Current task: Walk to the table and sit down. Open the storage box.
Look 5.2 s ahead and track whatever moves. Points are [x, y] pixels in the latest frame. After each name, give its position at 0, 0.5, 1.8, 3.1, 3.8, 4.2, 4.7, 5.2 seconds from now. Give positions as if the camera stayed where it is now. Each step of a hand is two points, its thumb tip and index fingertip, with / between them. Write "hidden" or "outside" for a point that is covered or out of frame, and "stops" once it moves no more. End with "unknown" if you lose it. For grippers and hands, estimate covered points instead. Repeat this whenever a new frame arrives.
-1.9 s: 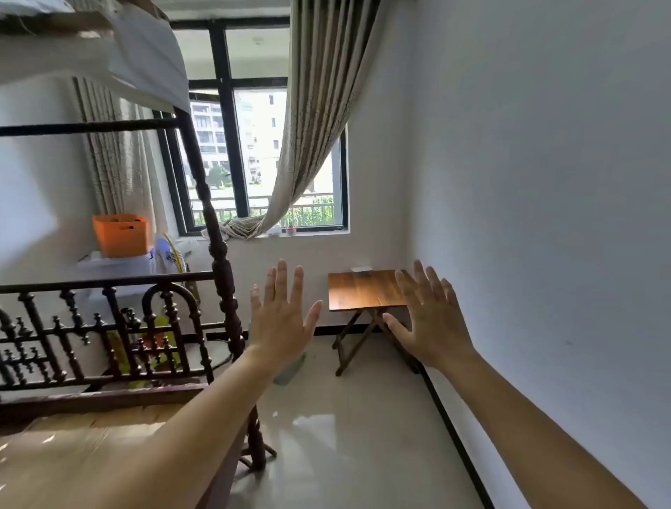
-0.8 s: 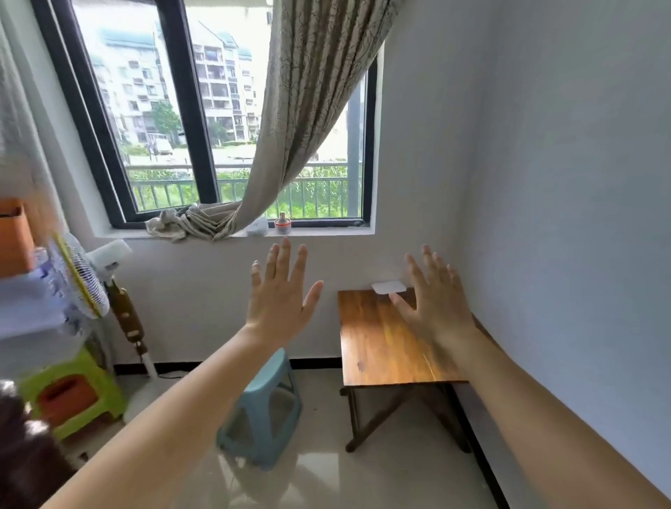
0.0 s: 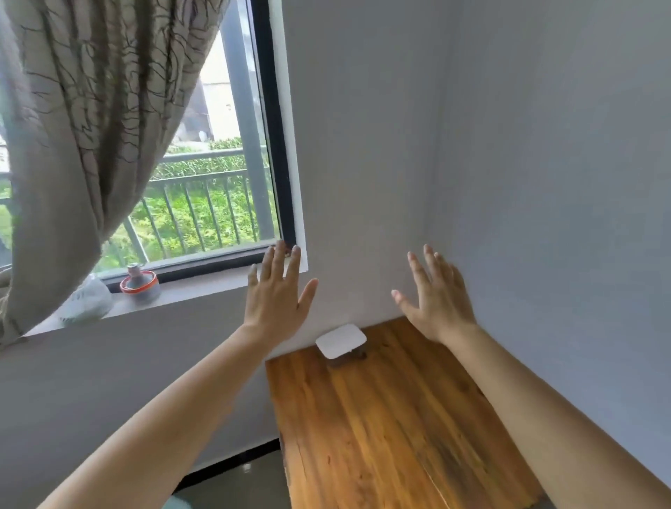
clear storage box with white lid: [343, 346] [343, 346] [343, 346] [333, 403] [330, 413] [324, 413] [324, 407] [339, 404]
left hand: [315, 279]/[295, 245] [362, 281]/[361, 265] [323, 394]/[337, 379] [303, 421]/[318, 405] [305, 421]/[327, 380] [303, 422]/[321, 370] [319, 375]/[327, 378] [345, 375]/[347, 366]
right hand: [397, 290]/[414, 251] [402, 298]/[425, 283] [345, 436]/[373, 436] [323, 435]/[346, 425] [313, 430]/[342, 424] [322, 408]/[351, 411] [316, 411]/[352, 413] [310, 415]/[353, 418]

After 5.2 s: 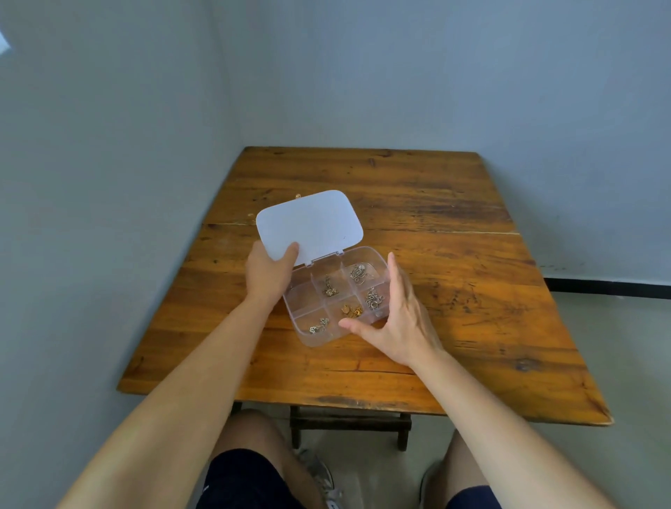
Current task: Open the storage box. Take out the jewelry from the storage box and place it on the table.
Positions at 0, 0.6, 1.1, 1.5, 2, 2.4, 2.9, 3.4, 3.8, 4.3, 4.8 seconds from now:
clear storage box with white lid: [329, 279] [328, 277] [296, 278] stops
bronze chain necklace: [329, 289] [329, 289] [329, 289] [329, 289] [306, 281] [292, 277] [280, 273] [432, 327] [427, 362] [421, 358] [421, 358]
silver chain with white pendant: [359, 273] [359, 273] [359, 273] [359, 273] [309, 279] [311, 276] [365, 248] [502, 303] [507, 365] [500, 358] [500, 358]
left hand: [294, 243]/[275, 238] [313, 269]/[277, 236] [282, 301]/[277, 282] [301, 283]/[291, 273] [297, 274]/[286, 279] [285, 270]/[285, 271] [271, 234]/[276, 236] [411, 259]/[412, 263] [429, 333]/[428, 332] [334, 300]/[335, 292] [312, 324]/[303, 292]
right hand: [341, 320]/[392, 250] [340, 319]/[390, 257] [335, 298]/[333, 280] [329, 282]/[331, 266] [319, 275]/[331, 266] [319, 271]/[323, 269] [369, 227]/[368, 227] [494, 269]/[489, 268] [512, 340]/[512, 327] [418, 323]/[419, 302] [329, 331]/[333, 289]

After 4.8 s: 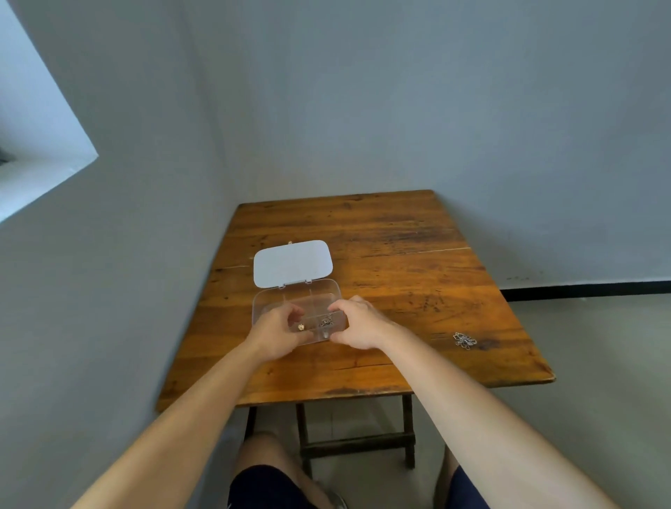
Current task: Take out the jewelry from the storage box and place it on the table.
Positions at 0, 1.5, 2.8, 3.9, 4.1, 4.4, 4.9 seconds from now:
gold pendant necklace: [301, 326] [309, 336] [322, 262] [403, 302] stops
silver necklace with round pendant: [325, 323] [336, 330] [369, 250] [447, 313] stops
left hand: [314, 333]/[304, 310] [310, 341]/[315, 337] [323, 254]/[325, 243] [388, 307]/[392, 299] [374, 288]/[375, 278] [305, 301]/[305, 293] [287, 354]/[285, 330]
right hand: [328, 336]/[328, 304] [323, 337]/[328, 327] [371, 230]/[370, 230] [457, 289]/[453, 286] [440, 279]/[436, 275] [368, 300]/[365, 292] [317, 342]/[315, 314]

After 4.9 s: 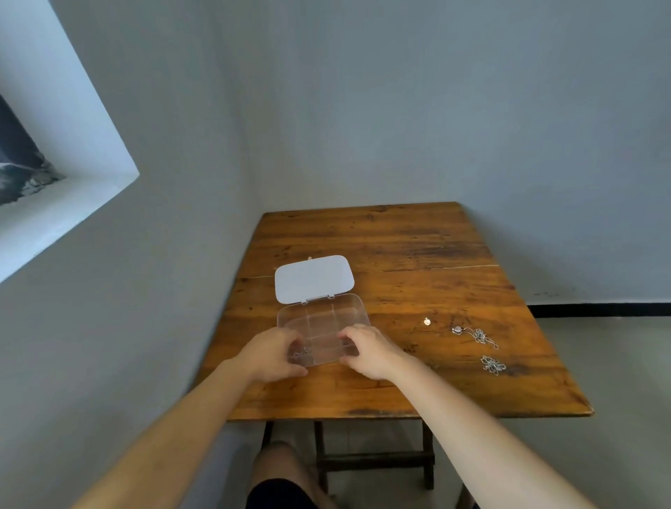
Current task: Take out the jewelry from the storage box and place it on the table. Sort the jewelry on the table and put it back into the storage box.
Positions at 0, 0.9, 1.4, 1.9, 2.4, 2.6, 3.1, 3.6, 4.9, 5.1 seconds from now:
bronze chain necklace: [432, 374] [432, 374] [432, 374] [432, 374] [432, 374] [432, 374] [432, 374] hidden [411, 357] [363, 345]
silver chain with white pendant: [493, 365] [493, 365] [493, 365] [493, 365] [493, 365] [493, 365] [493, 365] [493, 365] [474, 352] [433, 314]
small silver charm necklace: [301, 354] [307, 359] [282, 334] [332, 269] [405, 295] [407, 313] stops
left hand: [309, 370]/[308, 345] [309, 368]/[311, 362] [283, 334]/[281, 331] [333, 265]/[328, 265] [407, 288]/[406, 286] [405, 294]/[404, 288] [403, 327]/[395, 307] [444, 365]/[428, 350] [405, 345]/[407, 349] [356, 310]/[359, 315]
right hand: [340, 359]/[337, 330] [338, 353]/[334, 334] [343, 362]/[317, 323] [385, 344]/[384, 310] [433, 364]/[434, 337] [436, 362]/[434, 338] [442, 358]/[437, 335] [493, 359]/[505, 345] [482, 349]/[480, 350] [442, 310]/[437, 308]

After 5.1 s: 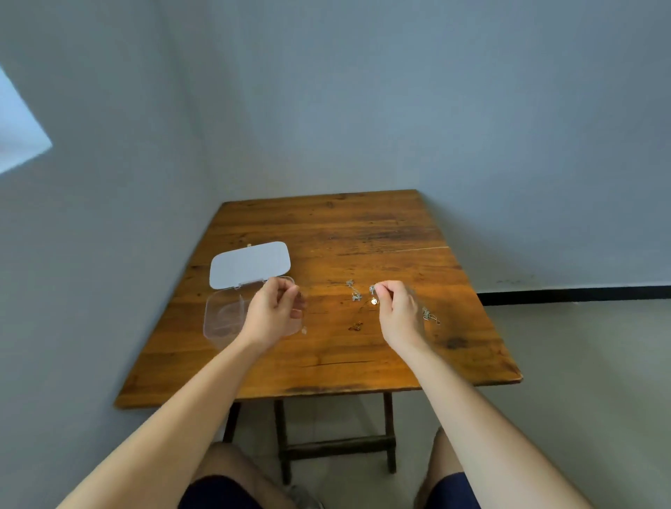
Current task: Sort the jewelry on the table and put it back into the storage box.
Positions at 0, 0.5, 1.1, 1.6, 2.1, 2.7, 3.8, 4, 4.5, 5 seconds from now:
bronze chain necklace: [303, 323] [245, 291] [250, 306] stops
silver chain with white pendant: [373, 291] [290, 267] [284, 301] stops
gold pendant necklace: [374, 301] [374, 301] [374, 301] [374, 301] hidden hidden [340, 324] [320, 312] [249, 303] [253, 324]
silver necklace with round pendant: [429, 315] [429, 315] [429, 315] [429, 315] [429, 315] [410, 321] [408, 320] [399, 303] [296, 270] [280, 276]
left hand: [293, 287]/[296, 293] [230, 250]/[235, 252] [245, 277]/[242, 269] [347, 292]/[343, 274] [378, 313]/[366, 287] [367, 327]/[362, 319] [343, 321]/[341, 317] [319, 310]/[318, 305] [247, 300]/[243, 295] [250, 320]/[249, 308]
right hand: [380, 286]/[378, 285] [292, 255]/[293, 254] [293, 273]/[291, 270] [406, 306]/[405, 299] [416, 315]/[438, 300] [403, 326]/[413, 320] [415, 323]/[413, 321] [394, 291]/[392, 289] [311, 230]/[310, 227] [280, 228]/[279, 225]

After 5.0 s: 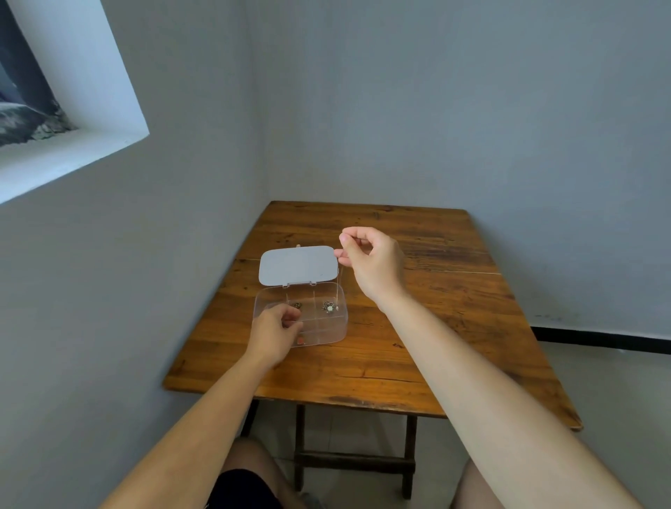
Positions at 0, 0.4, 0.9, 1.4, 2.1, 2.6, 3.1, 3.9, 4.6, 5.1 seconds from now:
clear storage box with white lid: [301, 299] [301, 299] [301, 299] [301, 299] [301, 299] [301, 299] [301, 299] [301, 299] [316, 310] [314, 310]
silver necklace with round pendant: [340, 283] [336, 308] [337, 324] [344, 320] [353, 315] stops
small silver charm necklace: [401, 307] [401, 307] [401, 307] [401, 307] [405, 299] [408, 294] [431, 248] [426, 261] stops
left hand: [299, 322]/[298, 310] [299, 322]/[297, 310] [299, 322]/[297, 310] [389, 311]/[383, 293] [400, 310]/[400, 308] [409, 292]/[412, 294] [428, 238]/[432, 241] [369, 264]/[355, 239] [300, 300]/[274, 280] [280, 249]/[247, 250]
right hand: [347, 236]/[346, 232] [339, 260]/[336, 259] [348, 292]/[345, 289] [443, 320]/[442, 312] [448, 326]/[454, 313] [449, 325]/[454, 313] [450, 324]/[455, 311] [448, 326]/[454, 313] [322, 329]/[357, 286] [324, 332]/[359, 286]

